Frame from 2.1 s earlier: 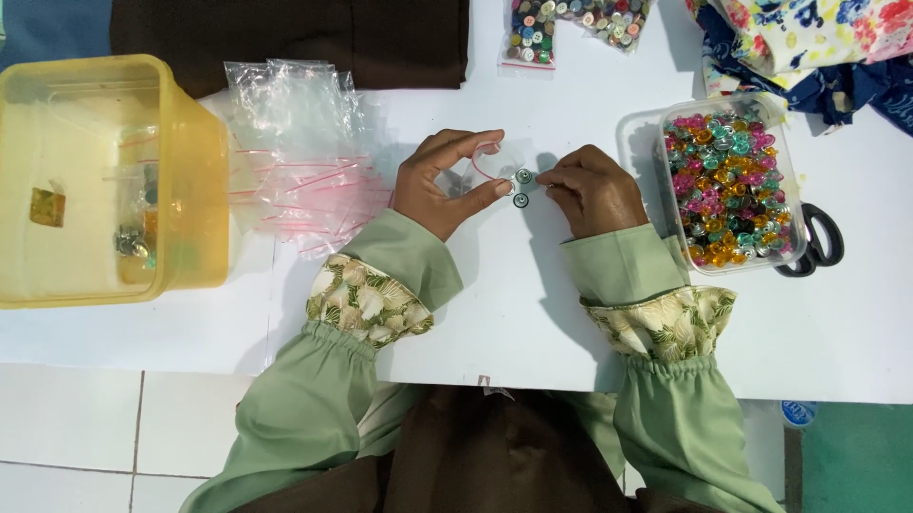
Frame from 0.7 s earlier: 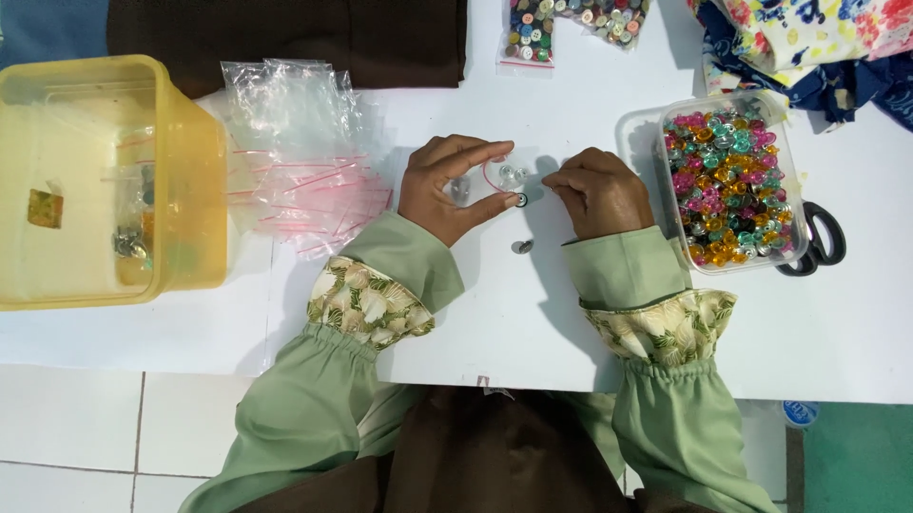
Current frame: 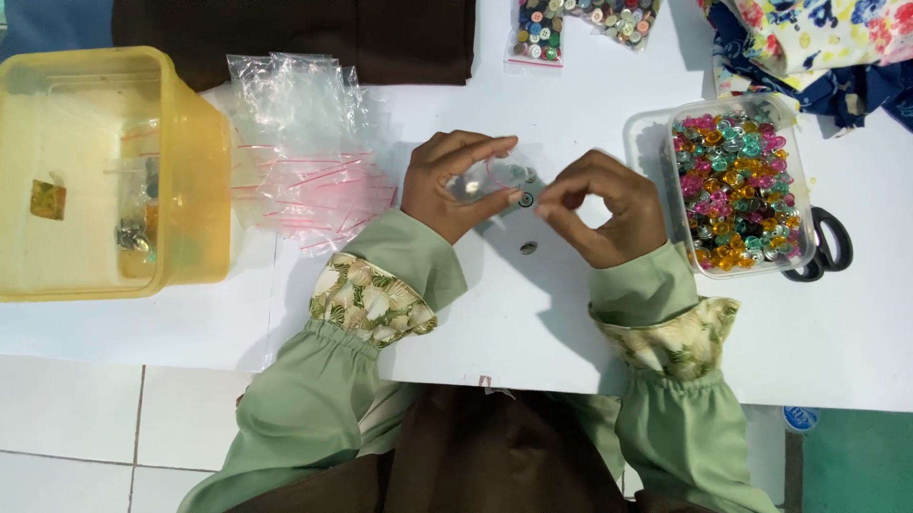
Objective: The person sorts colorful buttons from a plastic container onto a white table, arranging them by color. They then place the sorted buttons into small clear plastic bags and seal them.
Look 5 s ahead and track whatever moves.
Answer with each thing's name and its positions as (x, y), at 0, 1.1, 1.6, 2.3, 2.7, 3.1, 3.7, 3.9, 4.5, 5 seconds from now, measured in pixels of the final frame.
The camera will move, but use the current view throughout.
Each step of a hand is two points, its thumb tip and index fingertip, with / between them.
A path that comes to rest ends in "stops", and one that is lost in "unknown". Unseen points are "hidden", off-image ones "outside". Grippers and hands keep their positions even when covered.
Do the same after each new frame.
small clear zip bag: (492, 178) (482, 158) (480, 154) (487, 162) (490, 165) (494, 168) (506, 199) (496, 177) (490, 166) (491, 167)
round silver button: hidden hidden hidden (563, 194) (556, 192) (549, 189) (535, 184) hidden hidden hidden
left hand: (518, 193)/(515, 140) (506, 177)/(494, 125) (504, 172)/(491, 124) (514, 181)/(503, 132) (515, 188)/(507, 137) (517, 191)/(510, 138) (536, 217)/(539, 167) (519, 197)/(513, 142) (514, 185)/(506, 135) (516, 190)/(508, 138)
right hand: (534, 206)/(540, 196) (519, 197)/(508, 176) (540, 190)/(533, 190) (552, 201)/(548, 181) (558, 191)/(552, 191) (560, 189)/(556, 187) (548, 185)/(541, 177) (569, 171)/(559, 162) (529, 200)/(525, 201) (540, 202)/(534, 202)

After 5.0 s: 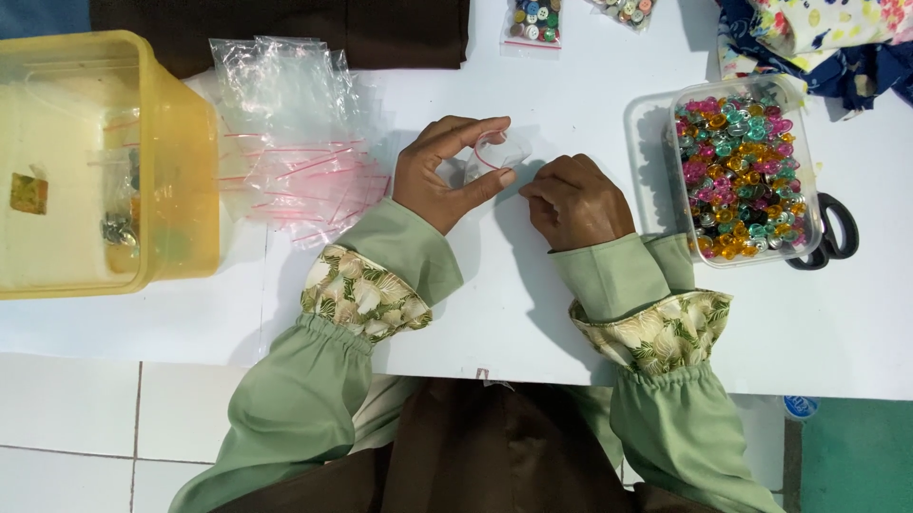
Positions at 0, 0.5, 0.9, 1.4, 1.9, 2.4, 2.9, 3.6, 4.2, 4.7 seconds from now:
small clear zip bag: (486, 154) (490, 156) (492, 158) (508, 180) (492, 161) (493, 163) (508, 185) (536, 177) (535, 168) (528, 167)
left hand: (513, 177)/(504, 122) (513, 179)/(507, 125) (515, 180)/(510, 125) (528, 203)/(530, 148) (517, 182)/(510, 127) (517, 182)/(514, 126) (534, 202)/(535, 151) (517, 186)/(522, 141) (521, 200)/(533, 167) (502, 181)/(522, 153)
right hand: (538, 189)/(532, 190) (551, 188)/(548, 186) (559, 186)/(545, 183) (584, 165)/(576, 162) (546, 179)/(547, 168) (547, 179)/(550, 176) (541, 181)/(542, 168) (565, 161)/(571, 131) (560, 168)/(568, 110) (566, 166)/(539, 148)

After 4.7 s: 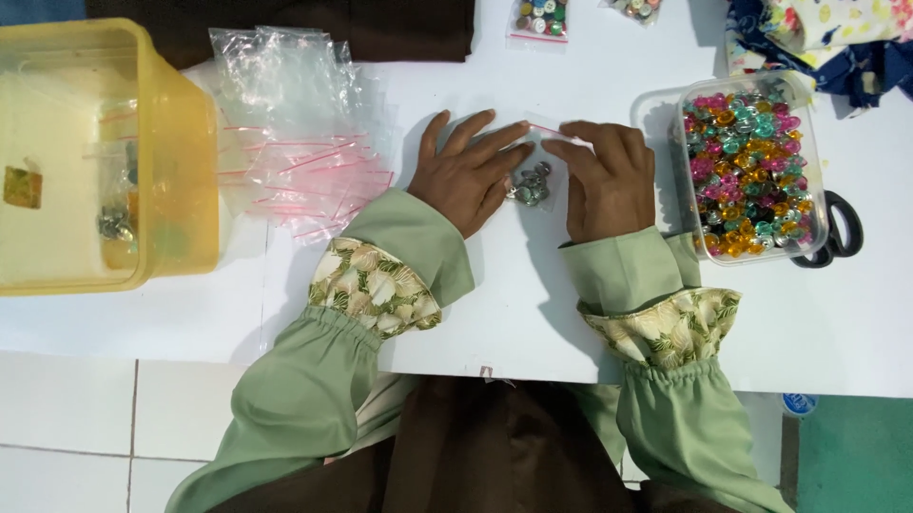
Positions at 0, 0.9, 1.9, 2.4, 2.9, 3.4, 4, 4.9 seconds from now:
left hand: (509, 178)/(529, 151) (502, 170)/(529, 139) (520, 176)/(533, 140) (524, 133)/(525, 126) (526, 125)/(520, 133) (530, 135)/(536, 124) (516, 137)/(537, 126) (518, 137)/(527, 91)
right hand: (574, 164)/(547, 146) (562, 175)/(535, 168) (577, 160)/(560, 128) (554, 140)/(560, 124) (552, 134)/(561, 117) (561, 116)/(570, 101) (529, 166)/(535, 156) (565, 136)/(569, 131)

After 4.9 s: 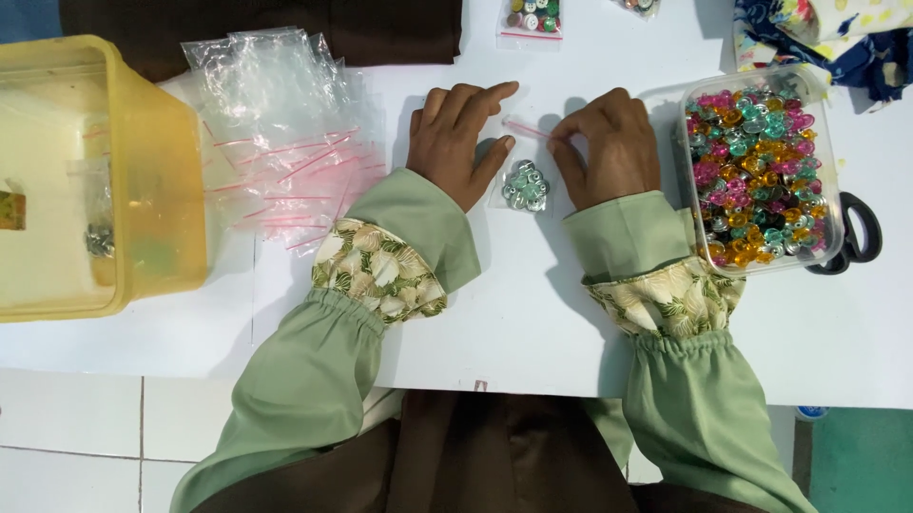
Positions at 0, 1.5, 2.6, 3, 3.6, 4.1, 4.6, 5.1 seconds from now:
small clear zip bag: (526, 165) (524, 136) (532, 102) (546, 116) (546, 113) (540, 127) (549, 111) (545, 101)
left hand: (505, 141)/(513, 92) (509, 119)/(512, 122) (526, 149)/(533, 106) (523, 137)/(538, 119) (531, 147)/(531, 112) (521, 132)/(532, 121) (533, 158)/(537, 111) (532, 151)/(526, 106)
right hand: (555, 137)/(559, 133) (554, 126)/(553, 123) (569, 114)/(547, 103) (553, 125)/(556, 120) (569, 115)/(563, 113) (560, 121)/(556, 115) (550, 129)/(553, 111) (544, 139)/(553, 107)

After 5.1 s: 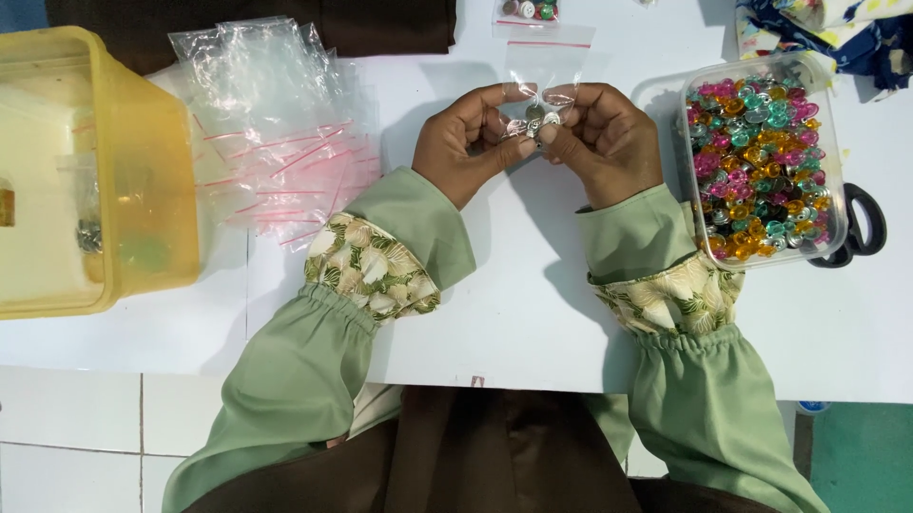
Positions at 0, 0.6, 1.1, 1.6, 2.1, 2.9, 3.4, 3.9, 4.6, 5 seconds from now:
small clear zip bag: (544, 91) (543, 94) (542, 97) (548, 102) (491, 139) (78, 195) hidden hidden hidden hidden
left hand: (531, 144)/(525, 97) (529, 141)/(529, 94) (528, 145)/(528, 99) (527, 143)/(532, 107) (456, 163)/(471, 155) (83, 221)/(80, 167) (344, 245)/(322, 175) (724, 186)/(770, 177) (763, 173)/(815, 154) (737, 158)/(766, 149)
right hand: (543, 131)/(552, 98) (601, 89)/(639, 44) (603, 85)/(626, 47) (545, 122)/(550, 117) (485, 150)/(491, 145) (63, 234)/(13, 179) (433, 253)/(420, 213) (777, 239)/(781, 207) (841, 210)/(836, 195) (789, 188)/(792, 159)

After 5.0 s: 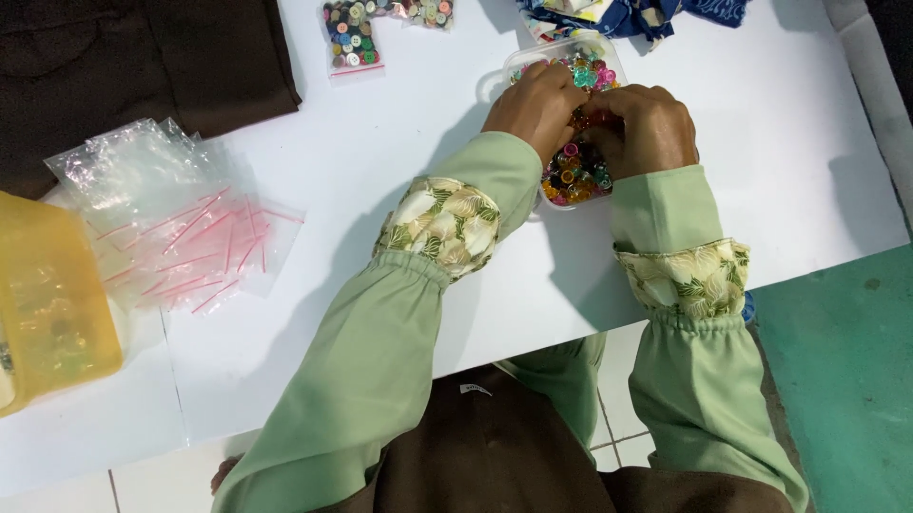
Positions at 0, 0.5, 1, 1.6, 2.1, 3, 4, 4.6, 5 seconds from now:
handful of colorful buttons: hidden (587, 105) (551, 95) (366, 174) (368, 173) (368, 173) (356, 173) (356, 178) (364, 177)
translucent pink button: hidden hidden hidden (454, 303) (454, 303) (423, 263) hidden hidden hidden
left hand: (559, 124)/(574, 110) (589, 106)/(600, 86) (544, 98)/(551, 74) (366, 180)/(362, 141) (344, 177)/(347, 138) (362, 196)/(352, 156) (348, 193)/(343, 153) (355, 197)/(348, 158) (357, 195)/(350, 161)
right hand: (595, 134)/(583, 111) (605, 105)/(600, 95) (569, 107)/(570, 94) (381, 179)/(356, 167) (396, 202)/(383, 185) (435, 263)/(425, 265) (381, 183)/(368, 170) (380, 188)/(369, 188) (397, 162)/(384, 152)

